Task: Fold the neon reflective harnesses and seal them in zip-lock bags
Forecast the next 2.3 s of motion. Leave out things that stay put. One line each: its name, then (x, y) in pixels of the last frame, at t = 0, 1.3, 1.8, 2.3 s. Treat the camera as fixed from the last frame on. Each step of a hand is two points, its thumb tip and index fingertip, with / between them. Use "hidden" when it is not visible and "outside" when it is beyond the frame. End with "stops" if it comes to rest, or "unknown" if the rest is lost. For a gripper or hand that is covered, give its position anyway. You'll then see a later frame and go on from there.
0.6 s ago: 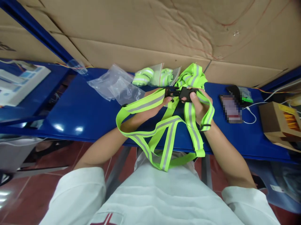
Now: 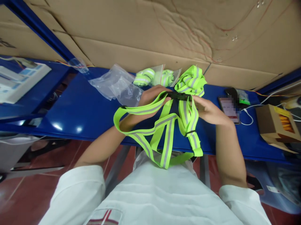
left hand: (170, 99)/(173, 95) (181, 109)/(178, 105) (177, 106)/(177, 102) (178, 118)/(176, 108)
right hand: (188, 113)/(182, 99) (181, 102)/(186, 94) (176, 106)/(176, 97) (174, 114)/(174, 99)

